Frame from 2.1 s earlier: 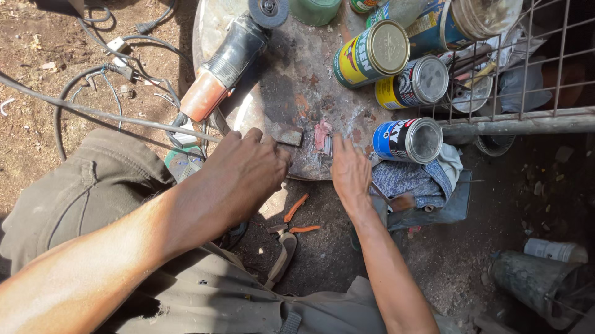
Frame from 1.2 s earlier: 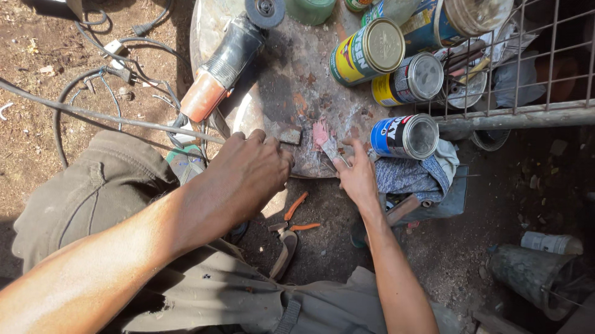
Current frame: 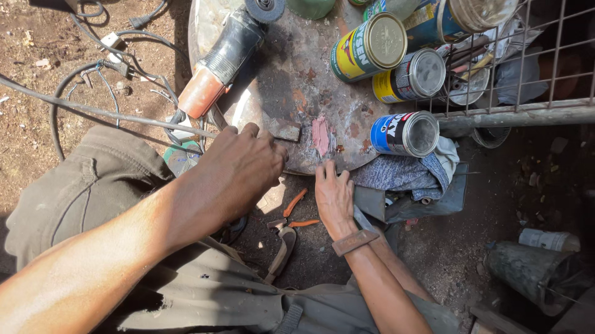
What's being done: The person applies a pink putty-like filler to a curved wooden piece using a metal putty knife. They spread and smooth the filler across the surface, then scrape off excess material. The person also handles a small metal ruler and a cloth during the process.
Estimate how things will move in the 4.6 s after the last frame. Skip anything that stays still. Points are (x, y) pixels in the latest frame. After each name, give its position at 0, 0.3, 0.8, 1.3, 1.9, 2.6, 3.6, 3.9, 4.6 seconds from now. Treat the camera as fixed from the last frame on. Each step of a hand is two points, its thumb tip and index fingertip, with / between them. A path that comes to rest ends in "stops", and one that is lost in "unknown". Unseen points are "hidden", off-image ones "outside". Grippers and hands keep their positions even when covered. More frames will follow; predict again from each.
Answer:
metal try square with brown stock: (361, 219) (370, 188) (378, 195) (371, 210) (378, 233) (345, 176) (342, 178) (341, 191) (375, 200)
right hand: (327, 185)/(325, 169) (330, 150)/(328, 137) (338, 158)/(336, 139) (331, 153)/(334, 145) (325, 171)/(331, 167) (341, 158)/(342, 162) (343, 168)/(344, 171) (334, 136)/(336, 140) (342, 146)/(342, 135)

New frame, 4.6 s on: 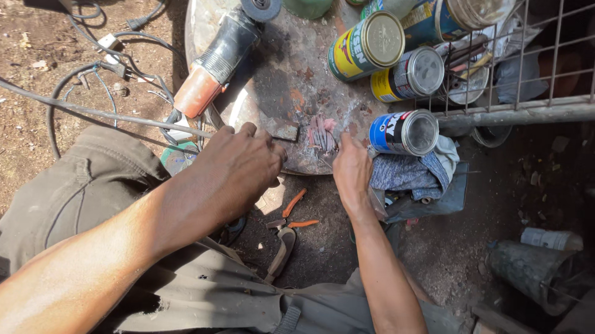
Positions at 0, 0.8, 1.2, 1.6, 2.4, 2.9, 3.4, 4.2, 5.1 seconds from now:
metal try square with brown stock: (375, 200) (386, 218) (381, 220) (374, 212) (348, 188) (390, 209) (338, 148) (336, 199) (331, 198)
small flat brown wood scrap: (276, 223) (276, 223) (276, 223) (276, 223) (276, 223) (276, 223) (276, 209) (320, 136) (321, 129)
left hand: (267, 176)/(269, 156) (260, 172)/(264, 158) (262, 173)/(266, 157) (268, 179)/(267, 158) (265, 179)/(266, 161) (258, 187)/(259, 187) (280, 209)/(275, 204) (302, 147)/(308, 137) (313, 145)/(311, 137)
right hand: (342, 146)/(342, 135) (337, 162)/(335, 148) (332, 164)/(331, 150) (332, 164)/(330, 151) (337, 134)/(336, 127) (335, 150)/(333, 140) (338, 150)/(338, 141) (331, 156)/(326, 145) (332, 159)/(325, 149)

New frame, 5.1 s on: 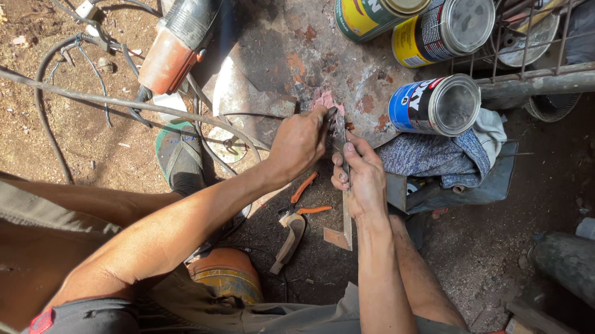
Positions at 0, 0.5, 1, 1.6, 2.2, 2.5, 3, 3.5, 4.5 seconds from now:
metal try square with brown stock: (346, 195) (339, 198) (342, 185) (355, 185) (334, 197) (343, 198) (337, 191) (344, 189) (350, 146)
left hand: (324, 130)/(322, 120) (328, 147)/(324, 128) (326, 140)/(325, 130) (325, 133)/(322, 128) (325, 142)/(325, 128) (326, 133)/(326, 121) (326, 140)/(326, 128) (330, 139)/(328, 132) (312, 131)/(318, 126)
right hand: (347, 147)/(340, 133) (338, 149)/(333, 137) (350, 138)/(341, 126) (362, 140)/(359, 123) (343, 145)/(340, 134) (353, 146)/(347, 135) (350, 140)/(345, 126) (357, 141)/(352, 126) (344, 147)/(349, 135)

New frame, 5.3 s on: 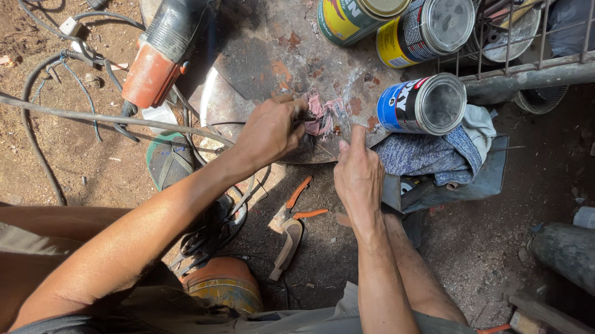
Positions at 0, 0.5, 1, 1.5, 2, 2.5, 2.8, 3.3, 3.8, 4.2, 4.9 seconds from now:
metal try square with brown stock: (344, 130) (344, 127) (339, 131) (349, 212) (339, 140) (325, 155) (332, 130) (332, 117) (338, 157) (351, 214) (346, 216)
small flat brown wood scrap: (308, 117) (319, 120) (320, 116) (300, 81) (291, 82) (288, 82) (292, 81) (288, 74) stops
left hand: (290, 122)/(303, 121) (300, 125)/(312, 118) (305, 117)/(309, 122) (289, 86)/(289, 80) (283, 88)/(281, 81) (276, 78)/(274, 65) (279, 86)/(286, 67) (249, 258)/(241, 256) (266, 232)/(263, 222) (257, 255)/(259, 241) (240, 269)/(254, 244)
right hand: (342, 143)/(352, 132) (342, 140)/(350, 135) (338, 140)/(343, 136) (335, 153)/(339, 140) (329, 140)/(335, 127) (320, 149)/(326, 132) (327, 135)/(332, 118) (330, 125)/(332, 109) (336, 155)/(341, 141) (337, 125)/(342, 111) (337, 131)/(343, 120)

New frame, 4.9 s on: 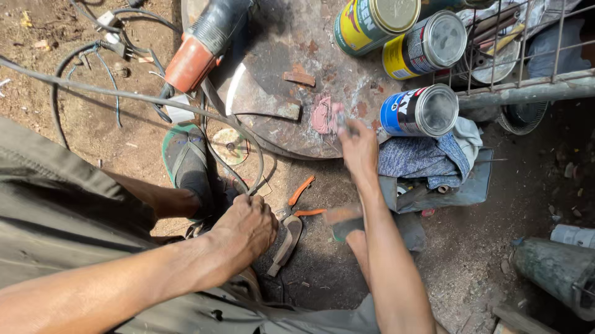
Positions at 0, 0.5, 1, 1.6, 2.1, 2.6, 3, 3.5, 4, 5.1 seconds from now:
metal try square with brown stock: (344, 213) (350, 229) (372, 185) (385, 192) (346, 156) (344, 213) (363, 215) (363, 208) (374, 189) (369, 212)
curved wooden handle: (287, 242) (287, 242) (287, 242) (287, 242) (287, 242) (287, 242) (287, 242) (287, 247) (289, 222) (256, 141)
left hand: (245, 248)/(259, 229) (242, 246)/(250, 230) (243, 247)/(250, 231) (236, 249)/(255, 227) (228, 247)/(242, 226) (241, 245)/(250, 225) (247, 230)/(249, 214) (293, 260)/(294, 253) (260, 239)/(264, 233) (265, 161)/(263, 118)
right hand: (339, 133)/(345, 124) (336, 147)/(338, 140) (341, 131)/(344, 113) (345, 155)/(337, 121) (337, 159)/(338, 145) (328, 145)/(332, 134) (351, 135)/(352, 117) (350, 128)/(346, 115) (352, 110)/(352, 94) (352, 136)/(354, 116)

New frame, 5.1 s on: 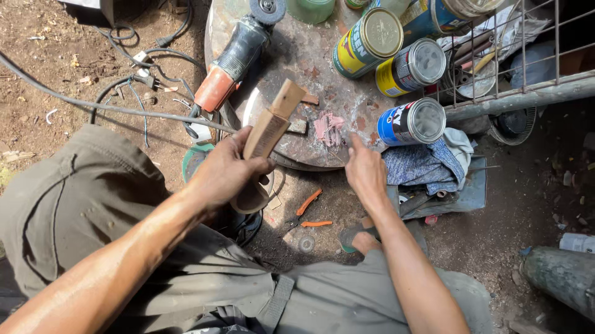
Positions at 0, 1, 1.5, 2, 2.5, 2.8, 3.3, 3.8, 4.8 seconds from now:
metal try square with brown stock: (374, 219) (374, 157) (369, 157) (412, 212) (415, 215) (367, 173) (367, 175) (370, 173) (372, 177)
curved wooden handle: (265, 139) (308, 150) (309, 148) (308, 147) (313, 146) (308, 149) (309, 146) (310, 147) (309, 171)
left hand: (274, 162)/(272, 130) (314, 162)/(304, 148) (318, 161)/(305, 145) (316, 160)/(304, 144) (320, 161)/(309, 145) (316, 162)/(307, 150) (322, 160)/(308, 142) (323, 164)/(310, 143) (327, 176)/(333, 157)
right hand: (352, 150)/(352, 133) (373, 168)/(377, 148) (369, 170)/(372, 149) (355, 170)/(362, 145) (358, 166)/(370, 140) (350, 171)/(362, 143) (350, 173)/(364, 149) (351, 168)/(366, 143) (349, 173)/(368, 147)

